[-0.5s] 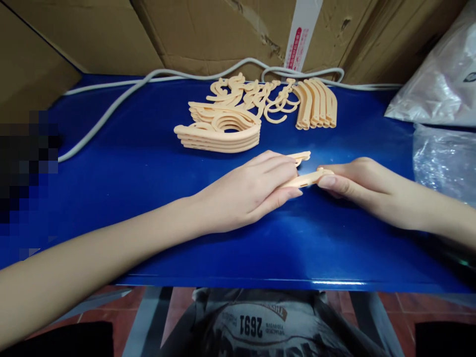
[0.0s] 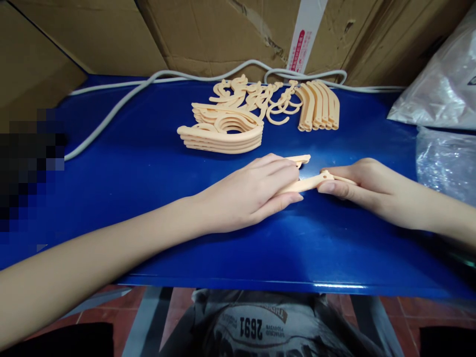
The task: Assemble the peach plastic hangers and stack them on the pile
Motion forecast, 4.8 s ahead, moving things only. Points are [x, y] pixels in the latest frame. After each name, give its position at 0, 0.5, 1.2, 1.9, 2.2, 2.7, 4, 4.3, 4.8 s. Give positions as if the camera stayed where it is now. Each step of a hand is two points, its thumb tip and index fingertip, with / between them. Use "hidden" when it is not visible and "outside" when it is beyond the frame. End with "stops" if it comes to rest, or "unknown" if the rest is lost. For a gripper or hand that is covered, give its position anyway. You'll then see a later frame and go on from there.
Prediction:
peach folding hanger: [308, 182] [308, 184] [308, 187] [312, 200] [318, 224] [302, 203] [286, 202] stops
left hand: [302, 198]/[299, 192] [300, 199]/[300, 191] [300, 201]/[299, 196] [303, 212]/[297, 210] [310, 209]/[313, 219] [295, 190]/[304, 184] [290, 188]/[296, 186] stops
right hand: [316, 190]/[314, 200] [316, 191]/[334, 198] [318, 197]/[342, 197] [313, 208]/[345, 208] [374, 289]/[386, 240] [313, 220]/[320, 199] [301, 214]/[288, 204] [303, 208]/[296, 206] [301, 208]/[292, 203]

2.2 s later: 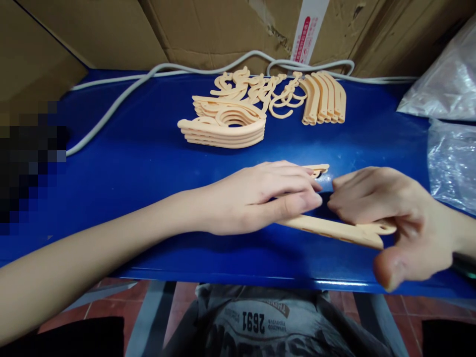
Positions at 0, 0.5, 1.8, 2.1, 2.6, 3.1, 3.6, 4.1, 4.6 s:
peach folding hanger: [324, 220] [307, 198] [290, 197] [289, 196] [289, 195] [290, 191] [297, 186] [310, 184] [307, 196]
left hand: [316, 204]/[318, 215] [299, 185]/[308, 179] [294, 184]/[300, 181] [292, 182]/[297, 184] [291, 183]/[298, 181] [290, 177]/[297, 176] [272, 172]/[298, 178] [282, 182]/[300, 175] [300, 223]/[310, 163]
right hand: [386, 288]/[397, 237] [318, 216]/[326, 194] [305, 210]/[291, 199] [308, 203]/[300, 201] [305, 204]/[295, 199] [312, 199]/[305, 198] [325, 175]/[311, 174] [325, 163]/[319, 162] [322, 173]/[317, 169]

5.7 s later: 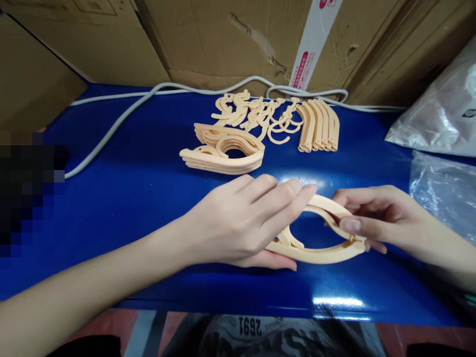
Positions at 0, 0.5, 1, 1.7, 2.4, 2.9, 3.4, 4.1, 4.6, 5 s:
peach folding hanger: [309, 230] [296, 225] [229, 135] [227, 145] [228, 147] [227, 146] stops
left hand: [304, 270]/[309, 189] [293, 244]/[309, 187] [235, 159]/[239, 91] [224, 163]/[237, 117] [227, 165]/[243, 127] [232, 169]/[236, 119] [214, 170]/[210, 105] [211, 168]/[208, 107] [218, 172]/[220, 91] [306, 260]/[326, 221]
right hand: [333, 237]/[333, 235] [337, 205]/[321, 224] [314, 203]/[303, 187] [315, 205]/[304, 186] stops

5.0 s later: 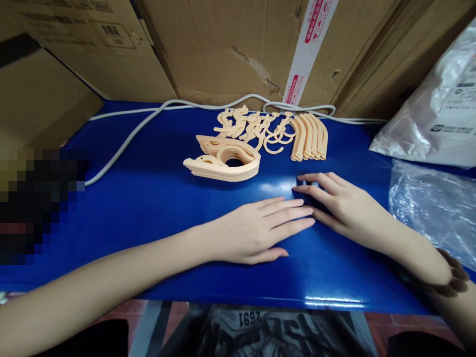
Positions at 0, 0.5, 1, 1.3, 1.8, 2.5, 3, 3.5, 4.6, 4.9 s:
curved peach hanger arm: hidden hidden hidden [317, 135] [317, 153] [298, 183] [292, 187] [290, 190] [303, 232] [302, 231]
curved peach hanger arm: hidden hidden hidden [322, 135] [325, 148] [304, 186] [302, 192] [293, 214] [302, 244] [301, 244]
curved peach hanger arm: hidden hidden hidden hidden hidden hidden hidden [308, 202] [320, 167] [320, 165]
left hand: [294, 255]/[311, 222] [286, 248]/[298, 211] [287, 249]/[298, 212] [287, 249]/[298, 214] [287, 249]/[298, 213] [281, 227]/[293, 202] [279, 214]/[286, 206] [277, 216]/[282, 207] [277, 227]/[280, 224] [276, 226]/[278, 223]
right hand: [306, 206]/[295, 190] [305, 198]/[296, 185] [310, 183]/[302, 174] [315, 169]/[310, 146] [318, 176]/[311, 167] [311, 190]/[305, 167] [316, 185]/[296, 171] [314, 202]/[297, 197] [320, 175]/[318, 163] [309, 194]/[308, 189]

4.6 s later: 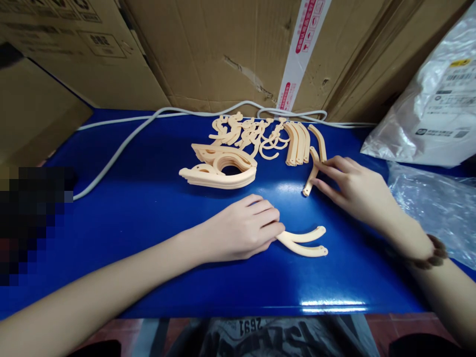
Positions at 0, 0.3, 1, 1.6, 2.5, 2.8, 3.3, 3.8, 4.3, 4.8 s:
curved peach hanger arm: [301, 237] [301, 237] [301, 237] [302, 236] [301, 232] [296, 224] [297, 223] [296, 223] stops
curved peach hanger arm: [301, 250] [301, 250] [300, 250] [301, 249] [300, 245] [297, 235] [297, 234] [296, 234] [295, 236] [294, 238]
curved peach hanger arm: [315, 171] [315, 169] [315, 147] [313, 145] [307, 141] [305, 146] stops
peach hanger hook: [267, 148] [267, 148] [267, 148] [267, 148] [267, 148] [267, 148] [264, 147] [266, 146] [268, 151] [278, 190]
left hand: [275, 233]/[278, 229] [275, 232]/[277, 229] [275, 232]/[277, 228] [277, 230]/[278, 227] [276, 229]/[277, 224] [273, 219]/[277, 215] [273, 220]/[278, 215] [273, 219]/[277, 215] stops
right hand: [316, 179]/[313, 167] [306, 198]/[304, 193] [310, 176]/[319, 146] [305, 182]/[304, 161] [306, 179]/[307, 149] [298, 157]/[291, 128] [269, 154]/[263, 149] [266, 151]/[270, 151] [273, 159]/[273, 162] [284, 204]/[286, 207]

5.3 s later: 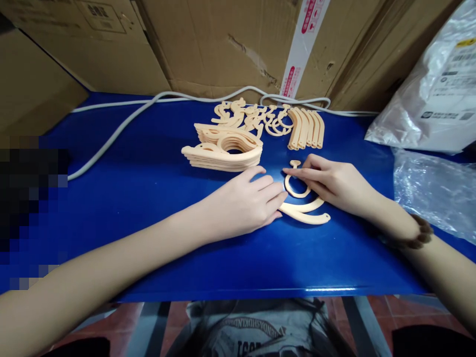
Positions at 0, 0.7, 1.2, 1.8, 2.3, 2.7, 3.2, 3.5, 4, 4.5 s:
curved peach hanger arm: [302, 207] [299, 210] [292, 202] [278, 199] [274, 196] [274, 190] [274, 189] [277, 199] [228, 191] [221, 187]
peach hanger hook: [295, 181] [327, 150] [321, 154] [319, 164] [324, 166] [329, 173] [329, 174] [322, 178] [321, 186] [319, 182]
left hand: [283, 207]/[283, 195] [285, 213]/[279, 200] [285, 206]/[282, 202] [282, 201]/[274, 197] [278, 195]/[273, 199] [276, 193]/[295, 177] [284, 195]/[296, 175] [287, 204]/[300, 186] [284, 218]/[303, 211] [278, 205]/[298, 196]
right hand: [302, 179]/[283, 170] [322, 160]/[329, 165] [312, 163]/[313, 170] [306, 174]/[316, 168] [310, 174]/[322, 171] [311, 183]/[331, 172] [310, 185]/[330, 175] [310, 190]/[325, 180] [308, 204]/[308, 187] [304, 197]/[310, 182]

